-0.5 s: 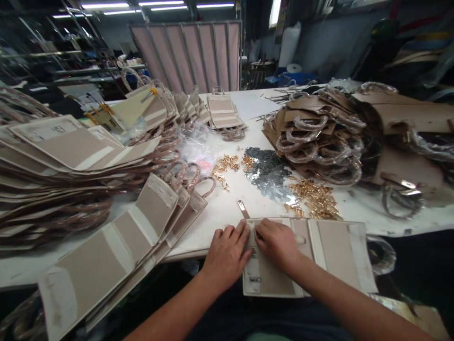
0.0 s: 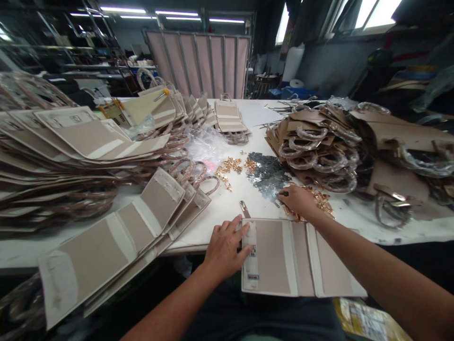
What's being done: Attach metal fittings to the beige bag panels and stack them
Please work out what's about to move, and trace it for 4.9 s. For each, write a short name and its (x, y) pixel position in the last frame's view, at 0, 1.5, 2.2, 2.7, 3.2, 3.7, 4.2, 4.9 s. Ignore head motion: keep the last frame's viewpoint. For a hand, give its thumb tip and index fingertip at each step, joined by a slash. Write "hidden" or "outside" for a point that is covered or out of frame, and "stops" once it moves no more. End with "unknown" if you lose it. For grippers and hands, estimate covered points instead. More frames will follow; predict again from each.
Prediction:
beige bag panel with handles: (302, 258) (304, 270) (313, 266) (303, 256) (295, 246) (293, 246) (296, 258) (294, 256)
tape-wrapped metal hand tool: hidden hidden hidden (280, 217) (275, 211) (260, 211) (262, 219) (259, 215)
left hand: (249, 246)/(249, 226) (248, 240)/(247, 223) (250, 227)/(249, 230) (251, 226)/(251, 226) (250, 225)/(251, 225) (253, 223)/(250, 227) (250, 227)/(253, 225) (250, 227)/(251, 228)
right hand: (280, 195)/(280, 195) (255, 227)/(255, 227) (256, 226)/(257, 225) (285, 190)/(289, 205) (288, 187)/(288, 201) (243, 206)/(252, 221) (256, 197)/(268, 215) (250, 199)/(261, 216)

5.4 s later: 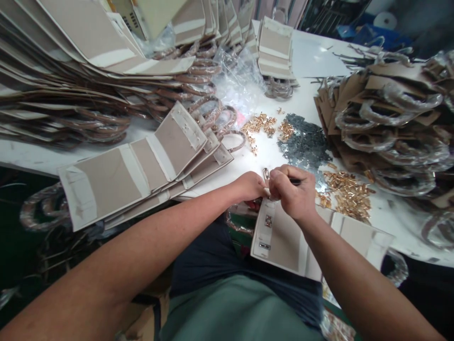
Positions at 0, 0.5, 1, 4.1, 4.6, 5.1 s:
beige bag panel with handles: (136, 170) (136, 170) (136, 170) (81, 185) outside (230, 294)
tape-wrapped metal hand tool: (288, 185) (296, 195) (301, 187) hidden hidden hidden
small silver backing plate: hidden (271, 202) (271, 193) hidden hidden hidden
left hand: (273, 196)/(268, 199) (268, 190)/(269, 196) (268, 190)/(268, 194) (93, 97)/(85, 91) unknown
right hand: (270, 172)/(278, 193) (292, 169)/(300, 194) (306, 171)/(308, 195) unknown

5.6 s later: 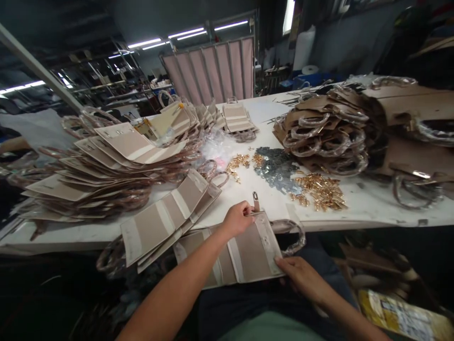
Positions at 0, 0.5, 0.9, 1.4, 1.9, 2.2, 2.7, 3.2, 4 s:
beige bag panel with handles: (231, 254) (234, 250) (232, 250) (234, 247) (231, 244) (231, 247) (231, 250) stops
left hand: (254, 220)/(247, 216) (255, 213)/(254, 211) (257, 228)/(256, 215) (258, 229)/(255, 212) (257, 227)/(256, 211) (256, 229)/(255, 212) (257, 231)/(254, 213) (257, 227)/(255, 214) (255, 215)/(257, 213)
right hand: (274, 254)/(280, 283) (275, 221)/(269, 214) (268, 220)/(263, 213) (267, 218)/(261, 210) (266, 220)/(259, 210) (270, 203)/(267, 200) (284, 182)/(285, 182) (260, 211)/(256, 213) (261, 212)/(260, 212)

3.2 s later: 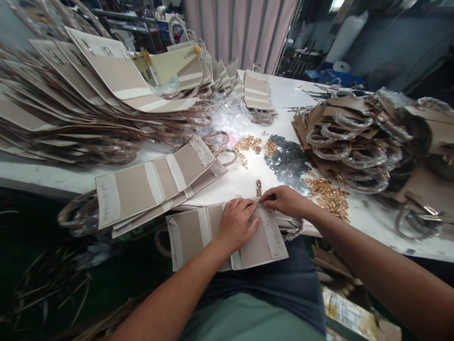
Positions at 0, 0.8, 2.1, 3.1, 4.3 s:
left hand: (257, 219)/(258, 204) (258, 206)/(261, 205) (253, 206)/(259, 205) (256, 207)/(259, 206) (257, 207)/(260, 206)
right hand: (264, 204)/(259, 204) (265, 204)/(263, 203) (269, 161)/(266, 156) (261, 161)/(263, 158) (272, 169)/(272, 173)

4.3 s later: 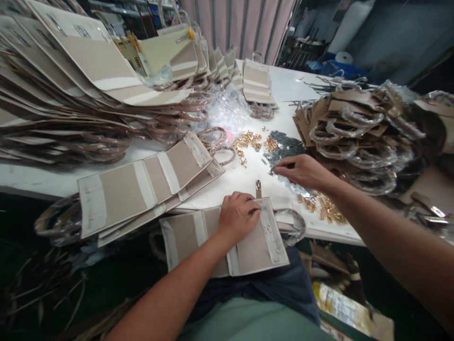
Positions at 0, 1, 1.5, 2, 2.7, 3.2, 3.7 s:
beige bag panel with handles: (223, 241) (232, 264) (229, 255) (226, 245) (228, 240) (230, 249) (229, 248)
tape-wrapped metal hand tool: (285, 227) hidden hidden hidden (286, 195) (279, 198) (261, 205)
small silver backing plate: (272, 170) hidden hidden (262, 208) (265, 206) hidden hidden
left hand: (258, 211)/(260, 210) (260, 222)/(262, 217) unknown
right hand: (274, 171)/(274, 174) (266, 236)/(266, 239) unknown

